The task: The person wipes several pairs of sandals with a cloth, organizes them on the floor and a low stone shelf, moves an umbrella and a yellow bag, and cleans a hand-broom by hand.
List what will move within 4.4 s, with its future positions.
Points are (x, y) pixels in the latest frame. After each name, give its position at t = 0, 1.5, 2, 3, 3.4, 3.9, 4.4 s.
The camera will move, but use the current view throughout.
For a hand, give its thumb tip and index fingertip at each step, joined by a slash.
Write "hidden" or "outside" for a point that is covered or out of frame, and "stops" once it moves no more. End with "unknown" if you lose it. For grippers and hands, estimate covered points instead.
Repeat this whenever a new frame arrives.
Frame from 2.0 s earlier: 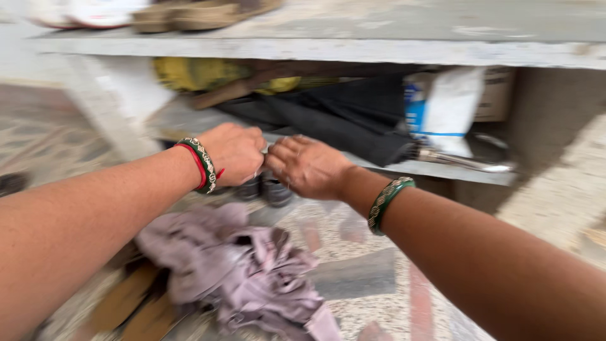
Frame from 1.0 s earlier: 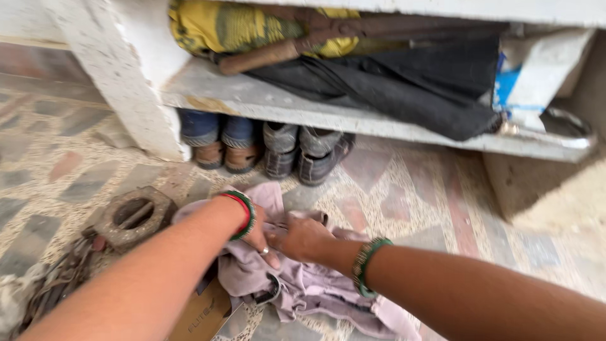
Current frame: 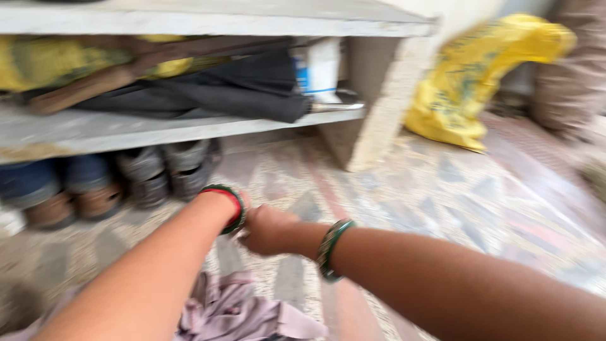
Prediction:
grass hand-broom with purple handle: hidden (585, 223) outside (476, 147) (470, 147) (476, 182) (496, 226)
left hand: (238, 219)/(237, 204) outside/(587, 304) outside (485, 174)/(486, 177) (463, 182)/(455, 181) (412, 171)/(400, 149) (502, 214)/(535, 186)
right hand: (242, 243)/(246, 229) outside outside (599, 244)/(552, 268) (479, 126)/(455, 149) (453, 170)/(468, 179) (491, 254)/(508, 243)

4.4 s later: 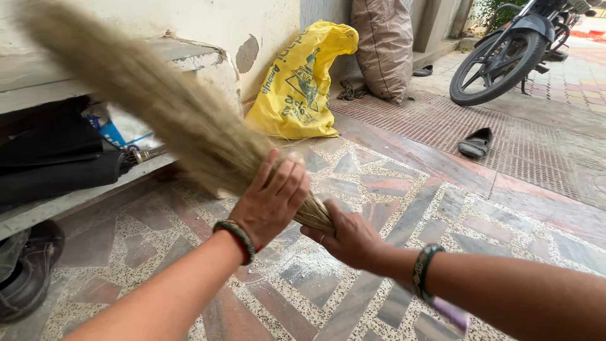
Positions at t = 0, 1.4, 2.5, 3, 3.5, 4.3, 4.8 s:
grass hand-broom with purple handle: (301, 207) (186, 278) (75, 325) (98, 331) outside outside outside
left hand: (298, 196)/(307, 168) (158, 264)/(173, 227) (95, 328)/outside outside outside outside outside
right hand: (306, 230)/(323, 214) (175, 282)/(197, 302) (78, 318)/(101, 326) outside outside outside outside

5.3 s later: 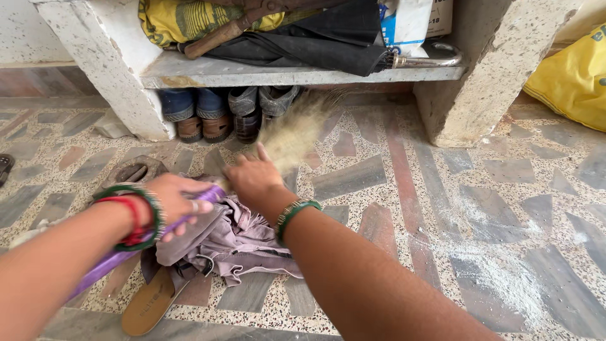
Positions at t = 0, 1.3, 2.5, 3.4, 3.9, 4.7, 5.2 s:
grass hand-broom with purple handle: (241, 173) (230, 219) (293, 207) (365, 220) (310, 182) (237, 241) (357, 212)
left hand: (213, 208)/(219, 188) (167, 246)/(190, 222) (242, 240)/(261, 208) (298, 250)/(321, 223) (229, 208)/(255, 173) (133, 273)/(166, 244) (268, 250)/(294, 221)
right hand: (242, 187)/(229, 175) (219, 233)/(234, 221) (292, 216)/(290, 197) (355, 229)/(355, 222) (306, 193)/(308, 184) (236, 249)/(237, 241) (360, 220)/(356, 215)

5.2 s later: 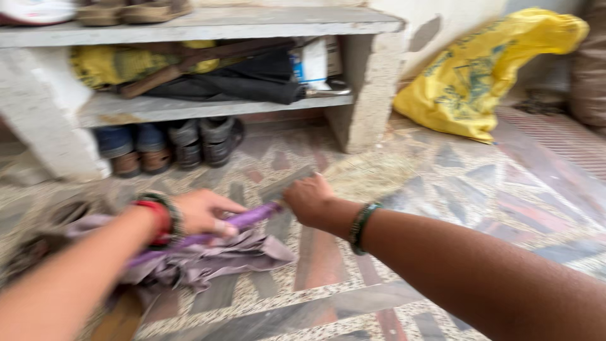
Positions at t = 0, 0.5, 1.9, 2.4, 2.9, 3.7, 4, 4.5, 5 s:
grass hand-broom with purple handle: (295, 199) (216, 236) (263, 225) (308, 185) (250, 214) (235, 215) (273, 211) (324, 178) (427, 156)
left hand: (234, 235)/(249, 214) (88, 279)/(114, 272) (170, 212)/(182, 194) (239, 217)/(238, 203) (152, 229)/(133, 209) (133, 218)/(118, 187) (182, 229)/(178, 211) (275, 227)/(263, 234) (371, 208)/(389, 239)
right hand: (299, 207)/(295, 204) (215, 254)/(222, 244) (256, 239)/(255, 232) (303, 194)/(305, 185) (243, 222)/(240, 217) (230, 222)/(230, 212) (268, 217)/(265, 212) (326, 185)/(339, 178) (425, 140)/(406, 170)

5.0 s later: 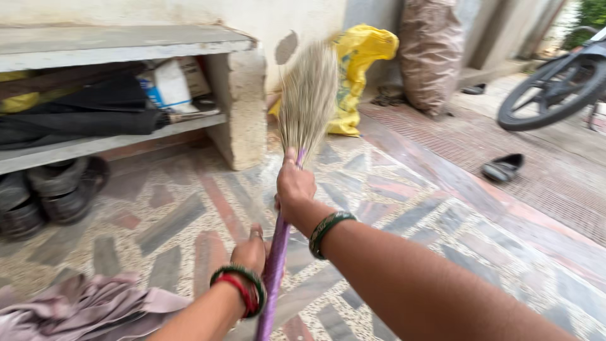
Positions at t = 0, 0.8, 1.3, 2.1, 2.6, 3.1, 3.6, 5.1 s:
grass hand-broom with purple handle: (297, 163) (317, 243) (345, 244) (374, 241) (339, 195) (313, 208) (309, 213) (304, 201)
left hand: (257, 225)/(280, 252) (321, 227)/(331, 236) (352, 237)/(361, 258) (379, 238)/(388, 252) (335, 196)/(348, 207) (295, 214)/(321, 232) (287, 219)/(317, 240) (296, 220)/(320, 243)
right hand: (291, 148)/(283, 179) (330, 252)/(339, 250) (355, 252)/(376, 258) (385, 245)/(401, 251) (341, 194)/(341, 213) (304, 210)/(308, 227) (302, 215)/(312, 228) (292, 199)/(297, 219)

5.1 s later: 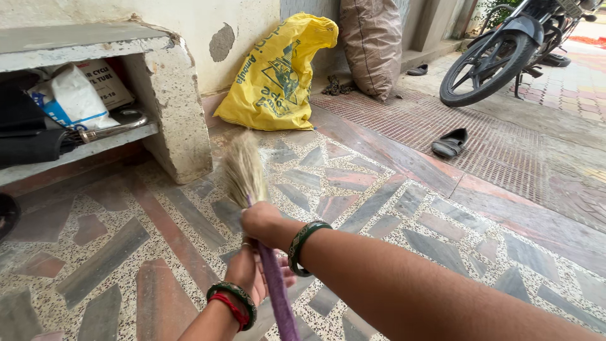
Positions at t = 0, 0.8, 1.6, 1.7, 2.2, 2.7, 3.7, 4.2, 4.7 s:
grass hand-broom with purple handle: (255, 208) (272, 203) (258, 211) (272, 217) (264, 230) (265, 197) (333, 214) (321, 249) (294, 204)
left hand: (247, 232)/(278, 253) (249, 231)/(287, 255) (264, 233)/(292, 246) (279, 242)/(294, 257) (283, 242)/(295, 259) (271, 233)/(283, 252) (290, 248)/(293, 265) (292, 289)/(286, 309) (286, 237)/(291, 254)
right hand: (241, 209)/(250, 229) (264, 221)/(272, 228) (258, 224)/(266, 227) (267, 235)/(274, 236) (261, 244)/(274, 245) (261, 214)/(270, 219) (309, 228)/(312, 238) (298, 273)/(291, 286) (280, 217)/(279, 232)

